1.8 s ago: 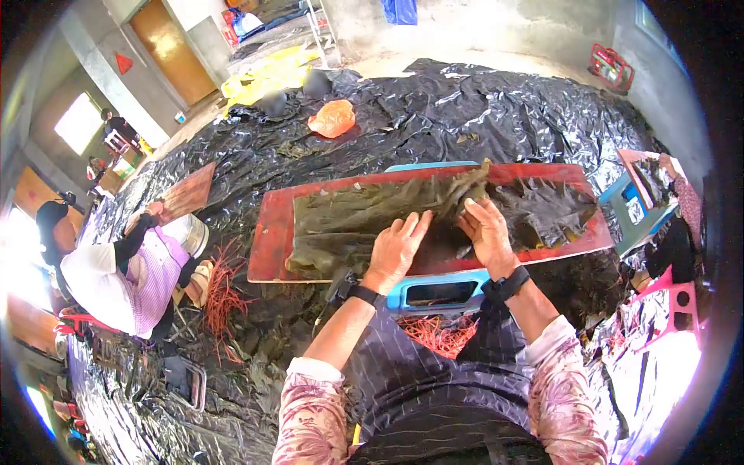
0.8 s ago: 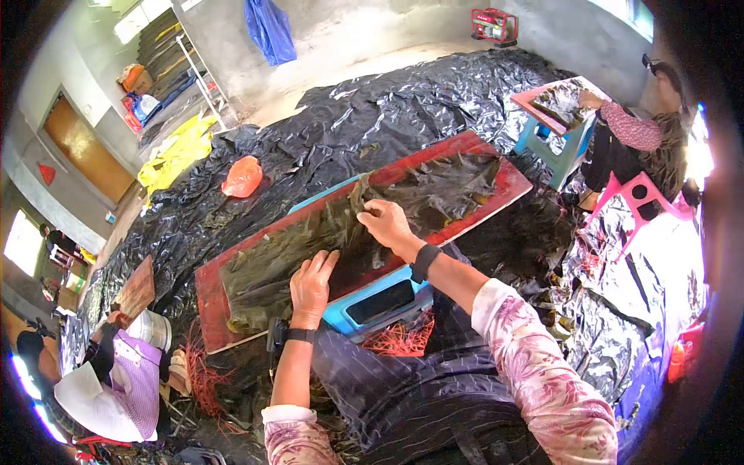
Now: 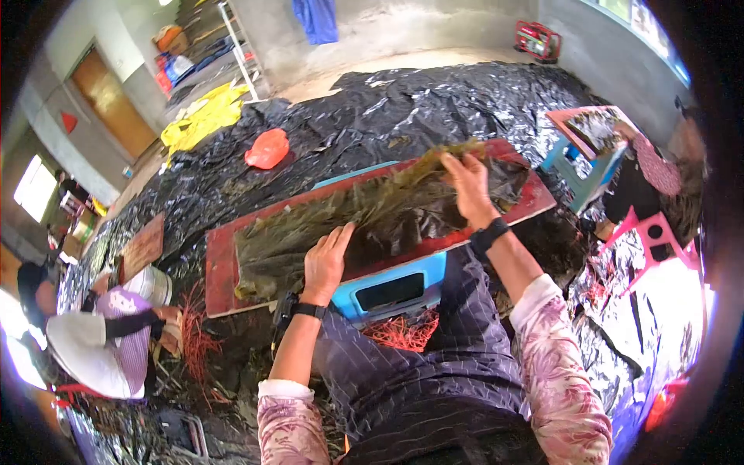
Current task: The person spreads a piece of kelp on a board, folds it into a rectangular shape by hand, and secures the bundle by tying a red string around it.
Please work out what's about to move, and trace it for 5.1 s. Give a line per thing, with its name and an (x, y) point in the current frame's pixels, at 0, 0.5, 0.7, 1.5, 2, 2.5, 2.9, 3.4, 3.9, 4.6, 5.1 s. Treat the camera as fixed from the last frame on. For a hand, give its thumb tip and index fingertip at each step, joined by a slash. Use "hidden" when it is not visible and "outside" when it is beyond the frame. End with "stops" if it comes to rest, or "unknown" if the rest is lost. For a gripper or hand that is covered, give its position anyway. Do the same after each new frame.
dark green kelp sheet: (366, 221) (350, 227) (367, 209) (348, 226) (372, 218) (394, 216) (399, 211) (396, 210) (391, 213) (339, 235) (336, 231)
left hand: (338, 247)/(350, 223) (333, 261)/(326, 237) (253, 284)/(243, 261) (249, 310)/(247, 302) (277, 269)/(262, 249) stops
right hand: (444, 153)/(445, 155) (421, 187)/(423, 175) (326, 235)/(301, 225) (265, 247)/(254, 234) (303, 269)/(293, 241) (426, 218)/(423, 190) (502, 180)/(510, 171) (522, 176)/(530, 177) (522, 150)/(523, 155) (350, 205)/(350, 197) (332, 258)/(326, 234)

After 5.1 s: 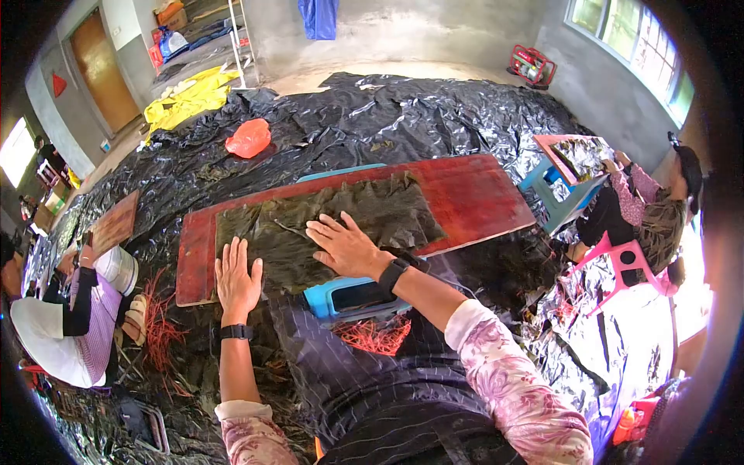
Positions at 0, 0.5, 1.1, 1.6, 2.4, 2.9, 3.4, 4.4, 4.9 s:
dark green kelp sheet: (320, 227) (329, 220) (329, 227) (337, 226) (328, 228) (321, 229) (315, 231) (303, 231) (299, 243)
left hand: (258, 261)/(243, 241) (301, 240)/(292, 212) (323, 245)/(313, 220) (323, 246)/(312, 220) (301, 234)/(311, 220) (298, 236)/(302, 220) (279, 224)/(279, 213) (231, 258)/(228, 257) (275, 244)/(256, 225)
right hand: (315, 254)/(309, 229) (316, 260)/(309, 230) (412, 245)/(413, 221) (425, 223)/(424, 210) (404, 199)/(409, 177) (397, 219)/(393, 194) (337, 248)/(333, 210) (270, 274)/(254, 254) (307, 243)/(300, 221)

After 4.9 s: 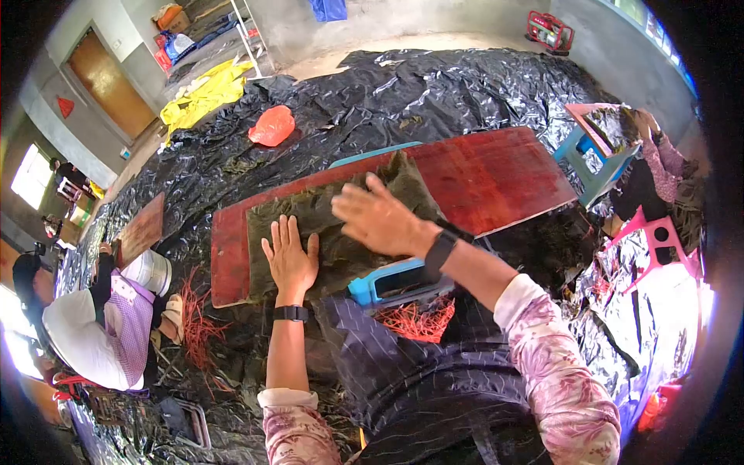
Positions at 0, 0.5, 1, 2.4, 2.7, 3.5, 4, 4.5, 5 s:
dark green kelp sheet: (337, 232) (352, 228) (348, 225) (304, 235) (290, 250) (292, 241) (298, 241) (390, 210) (395, 207)
left hand: (312, 236)/(290, 217) (314, 237)/(291, 218) (314, 237)/(287, 216) (347, 264)/(337, 241) (349, 281)/(345, 269) (277, 233)/(264, 214) (274, 244)/(255, 231) (378, 216)/(355, 194) (371, 248)/(354, 218)

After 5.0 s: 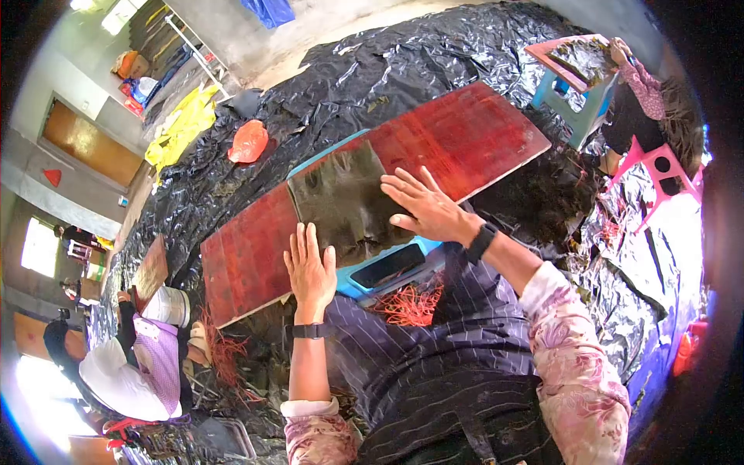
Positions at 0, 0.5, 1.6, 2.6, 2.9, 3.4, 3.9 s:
red string: hidden hidden hidden (397, 230) (396, 221) (426, 228) (430, 195)
left hand: (330, 249)/(309, 224) (328, 266)/(307, 246) (326, 263)/(307, 246) (326, 282)/(324, 262) (414, 267)/(404, 236) (416, 278)/(425, 273) (429, 247)/(438, 252)
right hand: (393, 222)/(387, 186) (442, 301)/(444, 299) (401, 311)/(406, 310) (430, 213)/(415, 242) (430, 210)/(407, 235) (440, 166)/(429, 161) (417, 142)/(410, 137)

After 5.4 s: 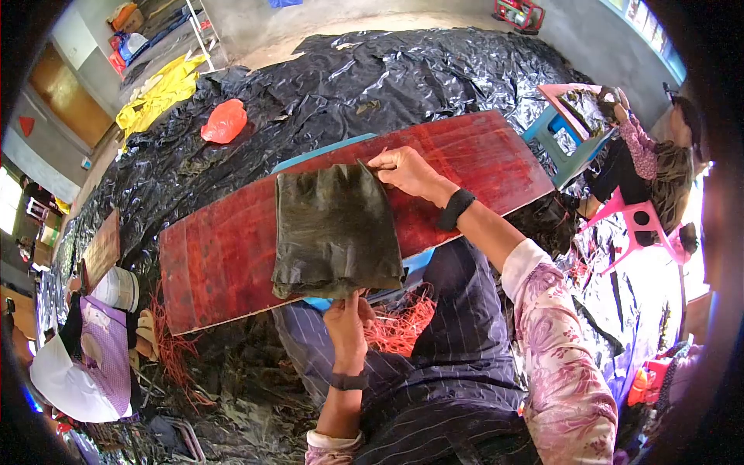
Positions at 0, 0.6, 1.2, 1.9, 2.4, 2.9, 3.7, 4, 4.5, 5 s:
dark green kelp sheet: (337, 230) (336, 230) (328, 240) (321, 244) (320, 245) (322, 241) (314, 234) (309, 231) (299, 228) (311, 242)
red string: (372, 170) (386, 148) (347, 240) (300, 350) (268, 300) (248, 295) (234, 285) (232, 292) (232, 298) (234, 309)
left hand: (353, 289)/(362, 290) (354, 293)/(364, 294) (310, 298)/(322, 306) (285, 305)/(289, 313) (266, 302)/(264, 303) (228, 301)/(226, 299) (391, 275)/(360, 233) (358, 268)/(347, 243) (315, 259)/(313, 249) (355, 300)/(342, 274)
right hand: (378, 174)/(367, 167) (383, 167)/(374, 158) (377, 197)/(361, 191) (383, 197)/(368, 197) (367, 210)/(373, 206) (376, 213)/(380, 208) (372, 208)/(383, 211) (379, 194)/(385, 212) (363, 189)/(361, 180) (365, 183)/(361, 174)

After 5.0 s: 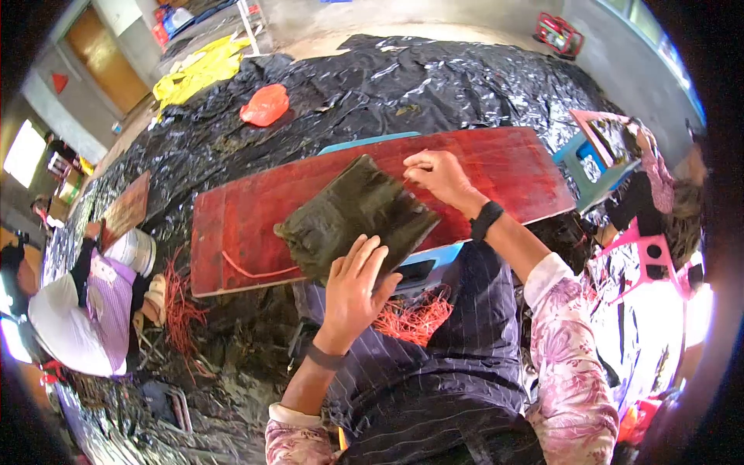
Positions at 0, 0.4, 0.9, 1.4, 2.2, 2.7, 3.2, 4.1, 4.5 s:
dark green kelp sheet: (355, 219) (356, 228) (356, 228) (356, 228) (349, 233) (356, 232) (358, 230) (352, 233) (351, 232)
red string: (265, 274) (270, 273) (260, 247) (281, 241) (318, 202) (370, 181) (374, 185) (354, 224) (354, 224)
left hand: (390, 276)/(382, 249) (243, 275)/(239, 277) (257, 263)/(251, 266) (251, 231)/(253, 228) (306, 220)/(306, 217) (365, 194)/(363, 190) (370, 197)/(366, 193) (351, 213)/(363, 199) (351, 210)/(356, 204)
right hand: (409, 173)/(406, 165) (409, 164)/(407, 159) (410, 158)/(407, 155) (381, 184)/(374, 183) (373, 212)/(368, 206) (363, 218)/(359, 211) (357, 209)/(358, 213) (362, 219)/(362, 222) (364, 214)/(361, 218)

